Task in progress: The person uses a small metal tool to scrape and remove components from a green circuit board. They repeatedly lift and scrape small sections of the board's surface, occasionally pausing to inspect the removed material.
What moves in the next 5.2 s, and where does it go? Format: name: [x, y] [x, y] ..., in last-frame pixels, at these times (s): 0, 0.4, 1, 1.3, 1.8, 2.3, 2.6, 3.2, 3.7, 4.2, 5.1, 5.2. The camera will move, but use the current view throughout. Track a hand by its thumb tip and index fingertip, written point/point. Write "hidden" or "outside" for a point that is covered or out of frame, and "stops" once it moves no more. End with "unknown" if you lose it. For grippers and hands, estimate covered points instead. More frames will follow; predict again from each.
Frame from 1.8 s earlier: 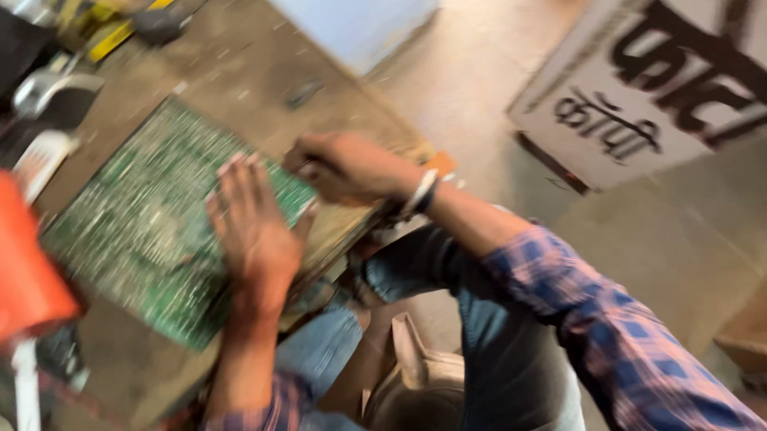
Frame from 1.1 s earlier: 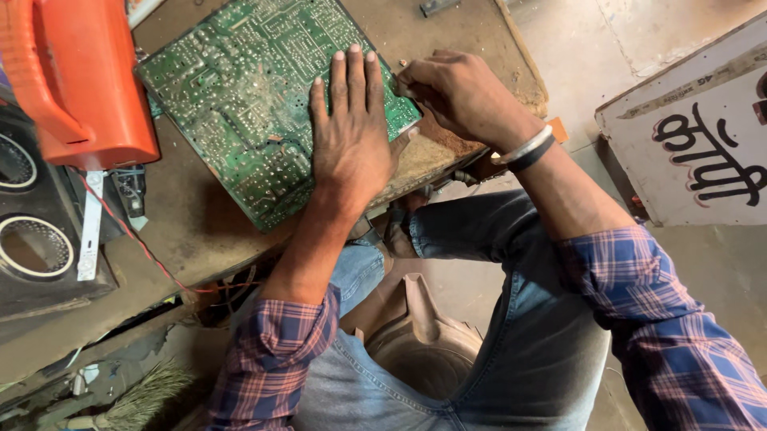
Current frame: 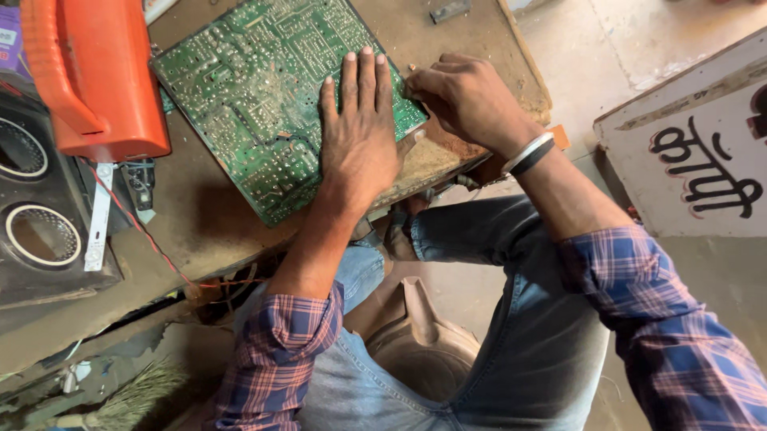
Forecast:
left hand: [422, 132]/[376, 59] [421, 135]/[375, 60] [419, 134]/[371, 60] [419, 136]/[375, 64] [409, 117]/[406, 75] [420, 125]/[410, 86] [419, 125]/[408, 91] [419, 124]/[406, 98] stops
right hand: [419, 102]/[416, 88] [418, 103]/[414, 90] [419, 108]/[413, 97] [432, 88]/[426, 79] [420, 101]/[415, 88] [417, 99]/[414, 85] [415, 101]/[411, 89] [414, 106]/[411, 96] stops

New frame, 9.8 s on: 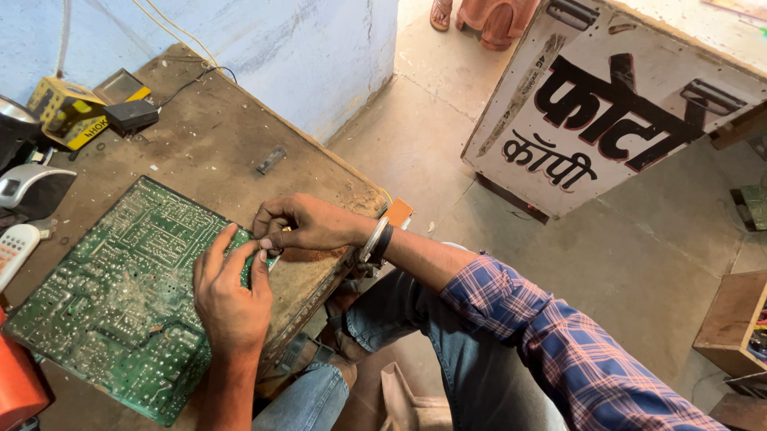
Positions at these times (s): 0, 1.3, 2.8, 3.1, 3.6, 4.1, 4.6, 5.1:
small copper-colored metal blade: [285, 229] [281, 235] [281, 237] [281, 238] [282, 239] [275, 243] stops
left hand: [264, 254]/[253, 243] [262, 260]/[251, 249] [255, 262]/[247, 255] [246, 269]/[244, 259] [249, 269]/[245, 261] [251, 266]/[248, 260] [259, 265]/[248, 262] [263, 263]/[250, 256]

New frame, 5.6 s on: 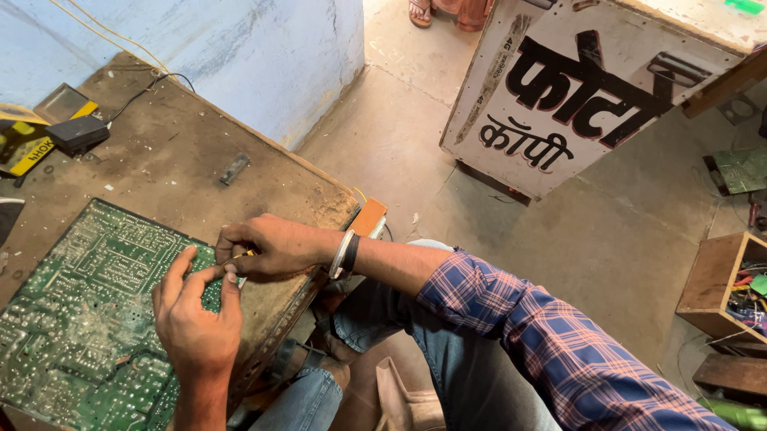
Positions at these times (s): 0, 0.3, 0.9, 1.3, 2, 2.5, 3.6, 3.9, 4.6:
small copper-colored metal blade: [246, 254] [244, 254] [244, 256] [243, 255] [243, 256] [243, 253] [237, 270] stops
right hand: [228, 274]/[227, 264] [229, 274]/[226, 264] [226, 276]/[223, 266] [226, 276]/[224, 266] [223, 275]/[221, 265] [220, 274]/[218, 264] [414, 103]/[455, 67] [411, 103]/[458, 68] [360, 68]/[361, 61]

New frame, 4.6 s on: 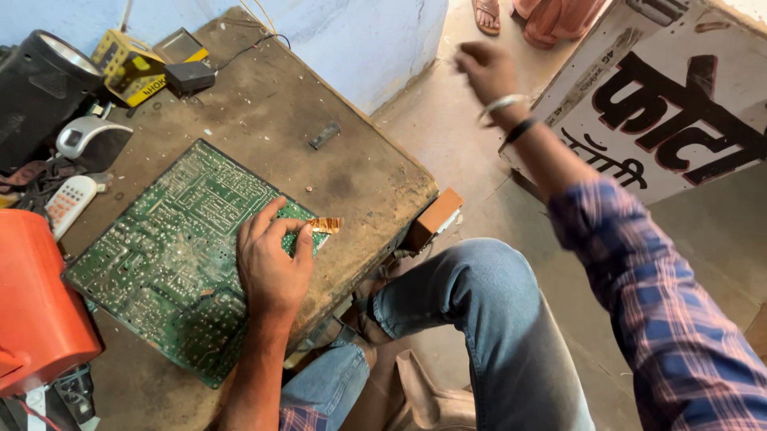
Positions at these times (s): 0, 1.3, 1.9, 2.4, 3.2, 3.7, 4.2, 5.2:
right hand: [458, 53]/[458, 46] [326, 191]/[325, 191] [327, 192]/[324, 192] [327, 193]/[324, 192] [334, 182]/[329, 180] [617, 8]/[582, 22] [639, 2]/outside [650, 7]/[613, 11]

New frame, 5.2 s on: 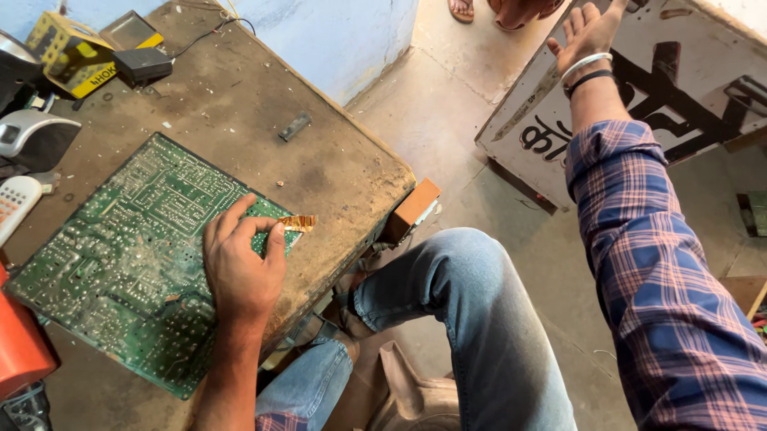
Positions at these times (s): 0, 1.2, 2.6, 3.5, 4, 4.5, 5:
small copper-colored metal blade: [297, 223] [300, 221] [289, 218] [289, 211] stops
left hand: [282, 228]/[273, 225] [284, 228]/[276, 226] [267, 217]/[263, 218] [270, 213]/[263, 206] [270, 206]/[264, 208] stops
right hand: outside [617, 0]/outside [584, 174]/[550, 174] [272, 233]/[273, 223] [316, 186]/[318, 187] stops

